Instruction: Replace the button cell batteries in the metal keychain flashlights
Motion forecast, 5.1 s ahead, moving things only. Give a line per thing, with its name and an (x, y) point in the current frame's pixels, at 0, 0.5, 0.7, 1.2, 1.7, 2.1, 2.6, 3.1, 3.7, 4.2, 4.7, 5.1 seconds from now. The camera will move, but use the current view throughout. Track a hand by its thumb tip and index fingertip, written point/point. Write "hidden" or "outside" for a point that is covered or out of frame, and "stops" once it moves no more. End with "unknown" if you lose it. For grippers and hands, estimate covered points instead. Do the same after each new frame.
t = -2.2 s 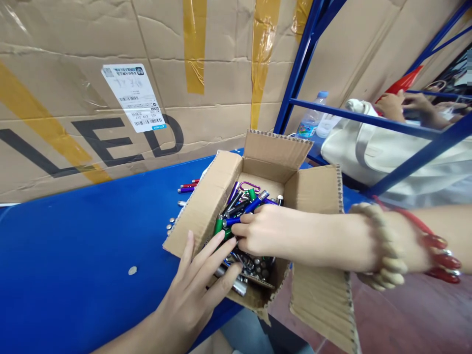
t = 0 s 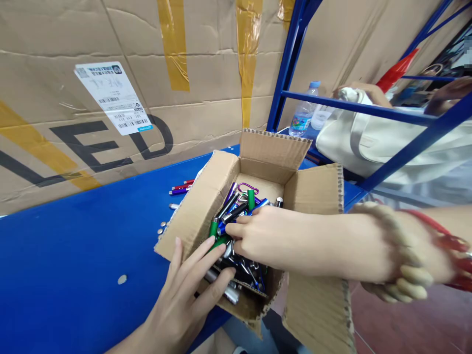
small open cardboard box: (251, 231) (251, 230) (251, 230) (252, 231) (250, 233) (250, 233) (239, 233) (241, 234) (239, 234) (244, 232) (244, 235) (253, 237)
blue keychain flashlight: (254, 209) (247, 202) (245, 199) (239, 217) (240, 203) (239, 213) stops
green keychain flashlight: (251, 200) (251, 200) (242, 188) (244, 201) stops
left hand: (215, 285)/(232, 271) (215, 285)/(234, 272) (213, 287)/(234, 273) (210, 280)/(231, 270) (210, 284)/(232, 272) (208, 291)/(230, 276) (208, 305)/(230, 282) (207, 310)/(230, 288) (208, 303)/(231, 285) (209, 295)/(230, 281) (210, 305)/(232, 287) (213, 311)/(238, 290)
right hand: (247, 247)/(249, 252) (239, 237)/(253, 248) (243, 226)/(252, 239) (246, 263)/(246, 261) (239, 243)/(248, 248) (257, 283)/(255, 270) (245, 245)/(246, 257) (248, 248)/(252, 263) (246, 257)/(245, 262) (249, 257)/(247, 264) (252, 269)/(251, 277) (260, 283)/(245, 289)

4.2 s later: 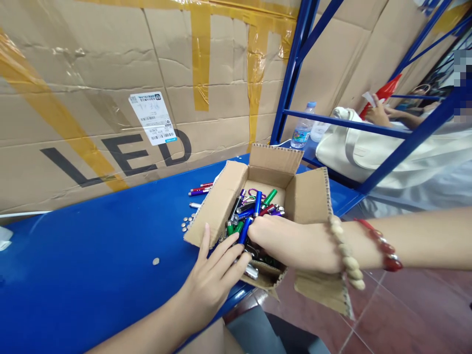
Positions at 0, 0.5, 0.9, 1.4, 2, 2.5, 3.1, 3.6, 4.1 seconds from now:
small open cardboard box: (258, 221) (259, 223) (266, 225) (273, 229) (277, 231) (280, 233) (269, 231) (280, 252) (274, 245)
small bunch of button cells: hidden hidden hidden hidden hidden hidden (269, 235) (235, 222) (181, 299)
left hand: (234, 267)/(249, 258) (236, 273)/(251, 261) (238, 278)/(256, 264) (239, 271)/(254, 261) (242, 275)/(254, 264) (241, 275)/(256, 265) (246, 274)/(261, 252) (209, 212)/(244, 217) (180, 269)/(191, 258)
right hand: (263, 243)/(261, 249) (266, 252)/(265, 259) (274, 262)/(261, 268) (276, 275)/(270, 275) (276, 274)/(275, 280) (278, 280)/(277, 279) (272, 243)/(265, 240) (235, 226)/(227, 228) (193, 276)/(185, 276)

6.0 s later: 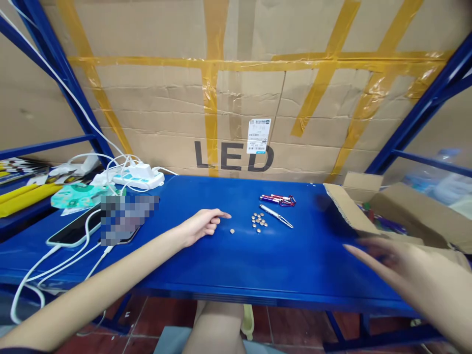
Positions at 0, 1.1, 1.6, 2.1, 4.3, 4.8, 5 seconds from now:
small open cardboard box: (391, 218) (365, 221) (365, 221) (365, 221) hidden hidden hidden
silver keychain flashlight: (270, 211) (261, 198) (227, 199) (226, 205) (216, 201) stops
silver carabiner clip: (286, 222) hidden (234, 199) (235, 204) (227, 200) stops
left hand: (225, 213)/(229, 221) (218, 203)/(224, 196) (227, 202)/(232, 201) (232, 209)/(234, 198) (222, 200)/(221, 209) stops
right hand: (333, 242)/(340, 243) (267, 202)/(269, 204) (227, 202)/(227, 204) (235, 198)/(230, 196) unknown

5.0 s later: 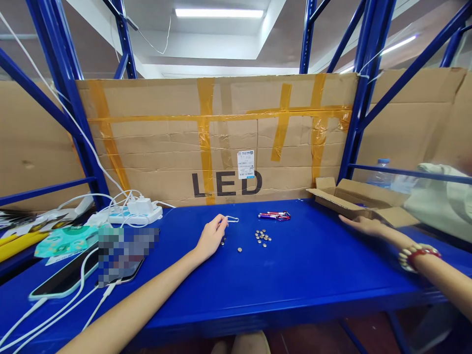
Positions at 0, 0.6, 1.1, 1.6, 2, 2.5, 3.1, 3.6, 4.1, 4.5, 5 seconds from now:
silver keychain flashlight: (222, 220) (224, 218) (230, 227) (231, 225) (236, 226) (227, 219) (234, 221) (225, 228) (228, 231) (222, 219) (230, 222)
silver carabiner clip: (232, 219) hidden hidden hidden (239, 215) (242, 228) stops
left hand: (228, 217)/(227, 227) (228, 215)/(227, 226) (231, 220)/(229, 233) (233, 221)/(232, 232) (238, 224)/(239, 229) (231, 219)/(231, 218) (235, 222)/(237, 222) (226, 228)/(229, 230) (226, 230)/(230, 231) (223, 221)/(225, 219) (230, 225)/(233, 224)

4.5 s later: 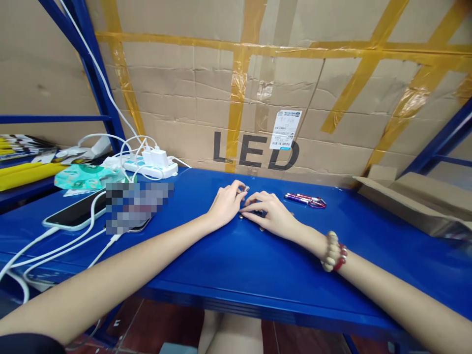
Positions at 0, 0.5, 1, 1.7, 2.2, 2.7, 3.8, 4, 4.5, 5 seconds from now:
silver keychain flashlight: (244, 189) (255, 195) (257, 197) (242, 186) (246, 188) (247, 189) (249, 189) (247, 191) (250, 194) (258, 199)
button cell battery: (261, 229) (261, 229) (261, 229) (261, 229) (261, 229) (261, 229) (261, 229) (261, 229) (253, 221) (262, 198)
left hand: (245, 191)/(247, 190) (254, 198)/(258, 197) (256, 199)/(260, 199) (243, 190)/(246, 186) (247, 192)/(249, 189) (249, 194)/(249, 191) (248, 194)/(252, 191) (247, 195)/(249, 191) (252, 198)/(254, 194) (259, 202)/(266, 200)
right hand: (244, 215)/(240, 215) (265, 194)/(261, 193) (264, 195)/(262, 195) (254, 212)/(250, 211) (247, 224)/(242, 220) (247, 224)/(246, 224) (260, 206)/(257, 197) (262, 231)/(256, 224) (257, 225)/(252, 224) (267, 201)/(263, 201)

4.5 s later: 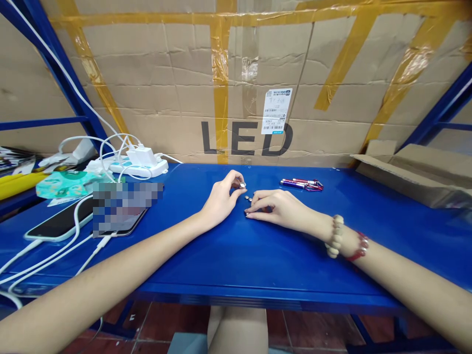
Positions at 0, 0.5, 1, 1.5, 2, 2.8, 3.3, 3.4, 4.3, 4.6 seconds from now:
silver keychain flashlight: (241, 185) (250, 188) (249, 184) (252, 168) (283, 191) (280, 191) (282, 188) (282, 191) (275, 185) (251, 173)
silver flashlight end cap: hidden hidden hidden hidden hidden hidden (291, 185) (289, 190) (282, 183) (254, 166)
button cell battery: (246, 212) (253, 188) hidden hidden hidden hidden hidden hidden hidden hidden
left hand: (244, 189)/(245, 184) (251, 192)/(258, 189) (249, 187)/(255, 187) (253, 172)/(258, 173) (284, 191)/(290, 194) (280, 190)/(295, 185) (280, 190)/(290, 189) (280, 193)/(290, 191) (274, 186)/(281, 185) (256, 170)/(259, 173)
right hand: (250, 216)/(246, 215) (258, 190)/(254, 190) (258, 195)/(254, 195) (265, 188)/(261, 192) (282, 179)/(280, 181) (289, 175)/(285, 178) (292, 186)/(291, 189) (290, 190)/(290, 193) (282, 181)/(287, 196) (278, 184)/(269, 183)

